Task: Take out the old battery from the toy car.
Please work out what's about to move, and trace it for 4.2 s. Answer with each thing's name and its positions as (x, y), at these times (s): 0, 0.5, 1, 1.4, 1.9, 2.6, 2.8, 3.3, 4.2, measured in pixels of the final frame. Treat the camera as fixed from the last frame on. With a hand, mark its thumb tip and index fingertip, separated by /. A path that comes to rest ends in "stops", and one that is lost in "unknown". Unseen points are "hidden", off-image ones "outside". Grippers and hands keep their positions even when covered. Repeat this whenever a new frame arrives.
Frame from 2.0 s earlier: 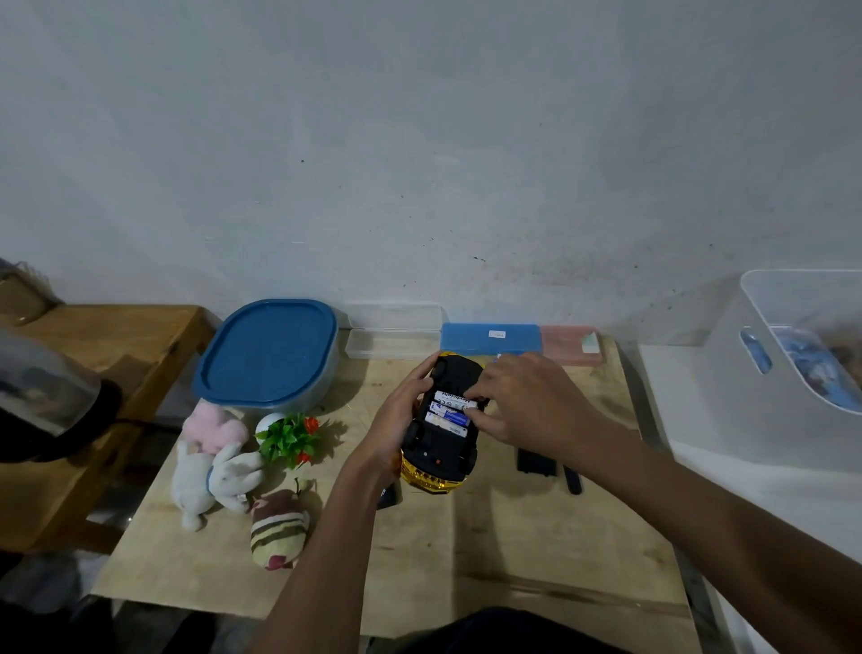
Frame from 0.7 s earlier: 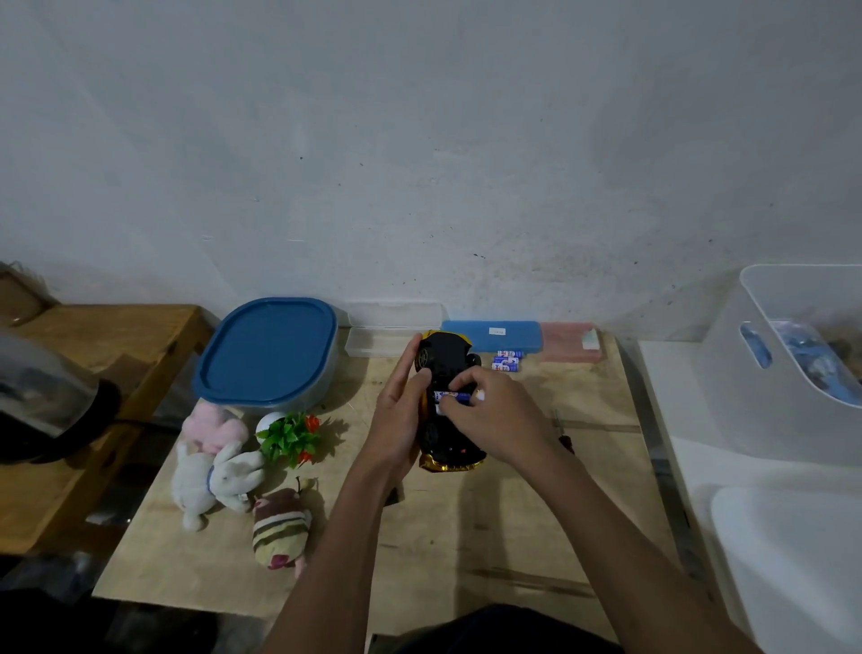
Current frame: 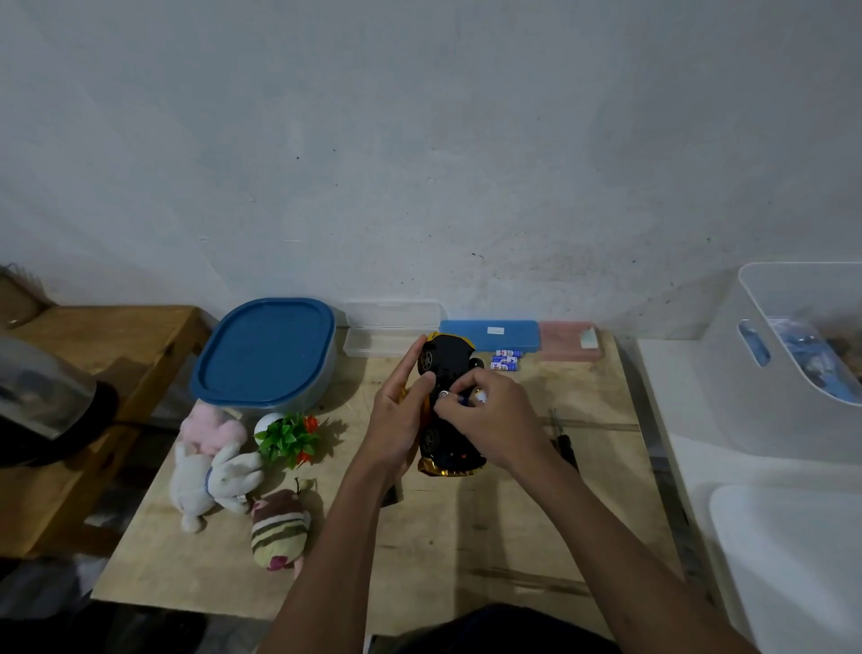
yellow and black toy car: (448, 405) (444, 405) (436, 403) (426, 414) (428, 430) (426, 427) (425, 419) (426, 416) (436, 394)
blue and white battery: (451, 396) (469, 384) (504, 397) hidden hidden hidden hidden hidden hidden
white battery: hidden (446, 411) (436, 403) (432, 407) (439, 421) (442, 421) (435, 410) (435, 408) (439, 387)
left hand: (434, 374)/(432, 335) (422, 372)/(423, 339) (418, 366)/(423, 340) (432, 366)/(452, 343) (447, 381)/(475, 382) (438, 372)/(460, 358) (431, 365)/(454, 346) (439, 365)/(461, 343) (423, 347)/(433, 321)
right hand: (439, 395)/(450, 390) (453, 373)/(452, 389) (494, 355)/(473, 358) (452, 406)/(441, 396) (447, 430)/(411, 405) (467, 431)/(424, 406) (457, 410)/(424, 391) (449, 409)/(429, 403) (456, 387)/(448, 379)

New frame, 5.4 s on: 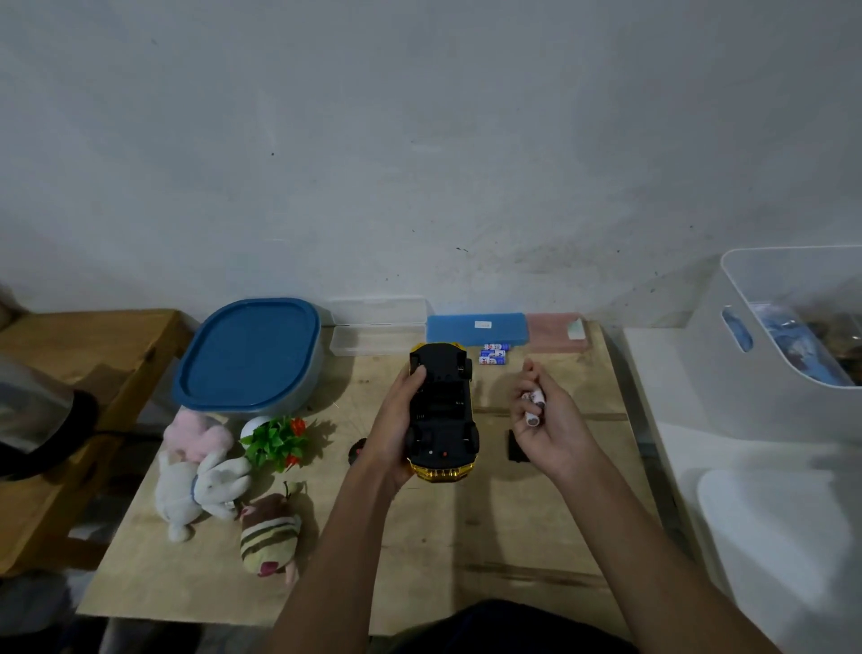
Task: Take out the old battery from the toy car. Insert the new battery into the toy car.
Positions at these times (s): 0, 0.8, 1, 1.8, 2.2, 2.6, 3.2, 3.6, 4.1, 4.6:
yellow and black toy car: (440, 411) (468, 436) (465, 436) (455, 438) stops
white battery: (536, 396) hidden hidden hidden hidden hidden (547, 338) (553, 333) (556, 322) (556, 322)
white battery: (532, 417) (548, 451) hidden hidden hidden hidden hidden (544, 336) stops
left hand: (427, 370)/(441, 369) (452, 400)/(462, 403) (450, 402)/(455, 401) (532, 354)/(531, 349) (534, 343)/(531, 340) (539, 346)/(527, 341) (528, 352)/(531, 354) (531, 350)/(536, 354) (525, 347)/(538, 362) (532, 344)/(529, 353)
right hand: (532, 363)/(521, 361) (539, 421)/(525, 413) (535, 422)/(520, 417) (556, 345)/(561, 324) (555, 342)/(560, 330) (562, 300)/(571, 292) (540, 336)/(538, 329) (544, 341)/(538, 321) (569, 336)/(562, 330) (563, 347)/(560, 338)

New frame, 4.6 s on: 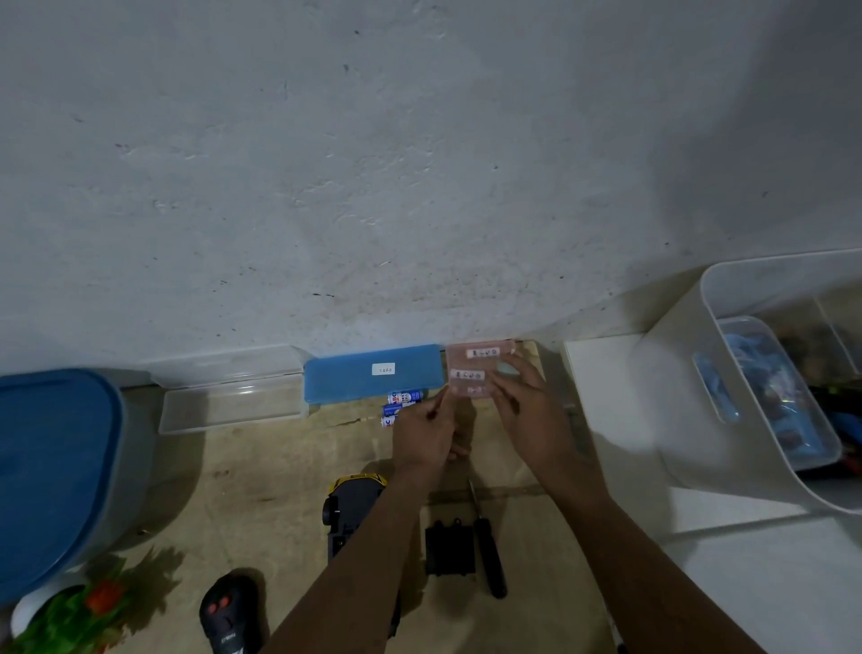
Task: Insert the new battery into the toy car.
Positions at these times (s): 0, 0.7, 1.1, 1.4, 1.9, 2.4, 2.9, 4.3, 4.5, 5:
yellow and black toy car: (354, 530) (354, 530) (369, 538) (373, 536) (370, 541) (373, 552) (372, 561) (344, 493) (339, 490) (315, 515)
blue and white battery: (389, 422) (394, 427) (396, 430) (408, 443) (395, 550) (373, 575) (359, 583) (327, 489) (322, 484) (293, 514)
blue and white battery: (396, 410) (396, 410) (396, 410) (396, 410) (396, 410) (396, 410) (396, 410) (400, 413) (404, 413) (283, 568)
left hand: (453, 391)/(452, 394) (403, 411)/(399, 408) (363, 524)/(344, 514) (362, 553)/(351, 532) (356, 558)/(334, 516) (353, 591)/(307, 506) (350, 599)/(308, 513) (314, 514)/(283, 449) (308, 512)/(278, 450) (272, 528)/(245, 470)
right hand: (493, 390)/(490, 372) (448, 411)/(449, 399) (405, 429)/(402, 416) (408, 448)/(408, 423) (396, 538)/(393, 510) (377, 563)/(394, 547) (386, 562)/(393, 566) (415, 416)/(413, 402) (401, 420)/(403, 408) (295, 565)/(293, 550)

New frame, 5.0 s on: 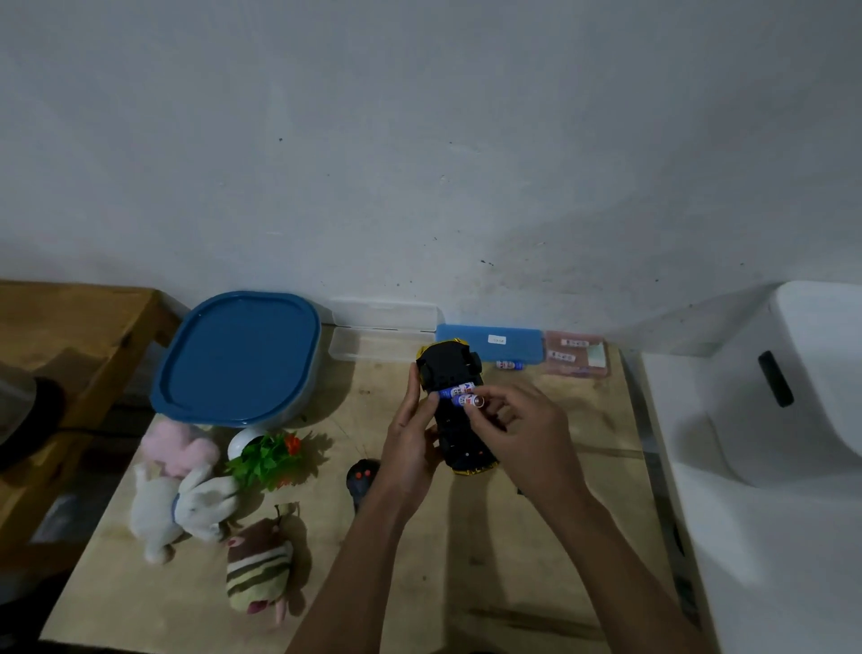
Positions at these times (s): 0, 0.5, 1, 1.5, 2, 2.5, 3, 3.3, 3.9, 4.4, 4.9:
yellow and black toy car: (457, 409) (440, 420) (434, 418) (436, 412) (436, 392) (436, 388) (431, 401) (425, 411) (422, 417) (430, 429) (437, 434)
blue and white battery: (457, 390) (448, 396) (438, 403) (438, 397) (432, 378) (433, 373) (426, 386) (425, 394) (424, 402) (426, 411) (437, 416)
blue and white battery: (467, 401) (434, 417) (442, 415) (445, 408) (437, 391) (437, 386) (431, 398) (428, 406) (428, 413) (431, 420) (440, 427)
blue and white battery: (509, 365) (509, 365) (509, 365) (509, 365) (509, 365) (509, 375) (473, 377) (440, 412) (429, 427) (433, 432) (442, 440)
left hand: (442, 395)/(423, 361) (430, 410)/(412, 368) (414, 403)/(404, 362) (417, 397)/(410, 360) (415, 377)/(406, 346) (414, 372)/(405, 341) (409, 387)/(396, 353) (408, 398)/(391, 362) (406, 407)/(390, 367) (408, 415)/(394, 373) (418, 419)/(404, 380)
right hand: (471, 405)/(472, 394) (419, 423)/(420, 404) (416, 414)/(453, 383) (423, 405)/(465, 380) (508, 387)/(506, 361) (522, 379)/(516, 365) (481, 367)/(484, 359) (446, 406)/(454, 397) (434, 430)/(442, 417) (541, 472)/(546, 456) (527, 482)/(546, 455)

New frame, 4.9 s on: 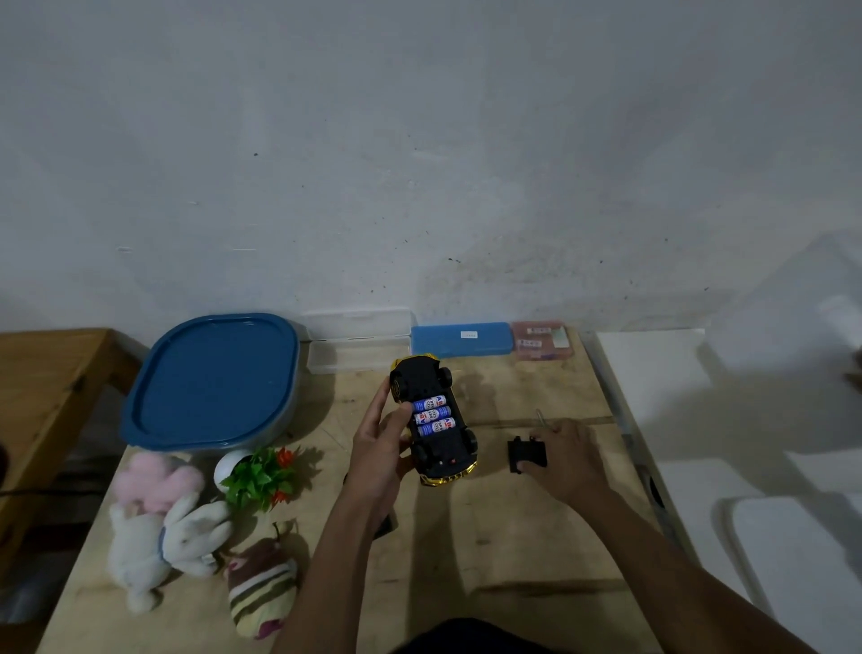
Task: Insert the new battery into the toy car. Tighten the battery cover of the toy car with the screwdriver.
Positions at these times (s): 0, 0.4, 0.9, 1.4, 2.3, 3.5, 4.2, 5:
yellow and black toy car: (432, 419) (431, 421) (427, 423) (447, 430) (448, 430) (446, 428) (393, 404) (395, 407)
black battery cover: (527, 454) (527, 453) (492, 408) (446, 419) (446, 420) (446, 422) (396, 401) (399, 406)
black-handled screwdriver: (543, 418) (543, 418) (543, 418) (543, 418) (543, 418) (547, 443) (445, 402) (447, 405)
left hand: (412, 407)/(394, 374) (410, 409)/(390, 377) (405, 408)/(388, 375) (422, 410)/(415, 373) (424, 406)/(415, 372) (437, 418)/(410, 378) (386, 396)/(345, 364) (393, 399)/(351, 362)
right hand: (518, 461)/(530, 434) (519, 460)/(529, 434) (499, 397)/(501, 384) (452, 406)/(454, 392) (455, 409)/(457, 394) (542, 451)/(551, 457) (441, 398)/(439, 393) (441, 403)/(439, 400)

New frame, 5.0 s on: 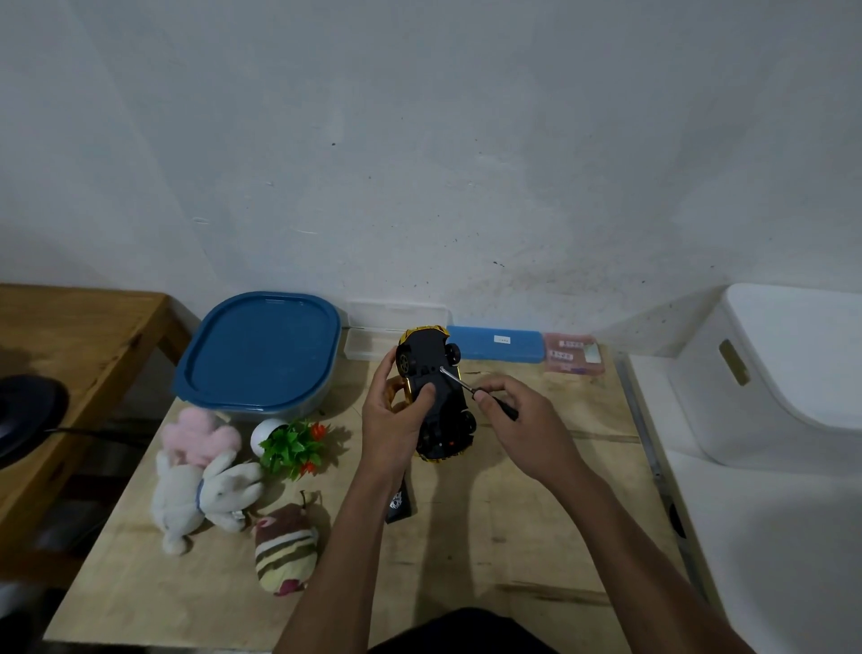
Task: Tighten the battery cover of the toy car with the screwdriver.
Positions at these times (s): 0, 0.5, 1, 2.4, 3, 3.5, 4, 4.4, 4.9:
right hand: (478, 393)/(475, 392) (482, 391)/(480, 392) (481, 389)/(479, 391) (479, 379)/(484, 386) (477, 390)/(497, 386) (483, 372)/(492, 395) (482, 398)/(501, 387) (490, 387)/(506, 382) (493, 370)/(510, 401)

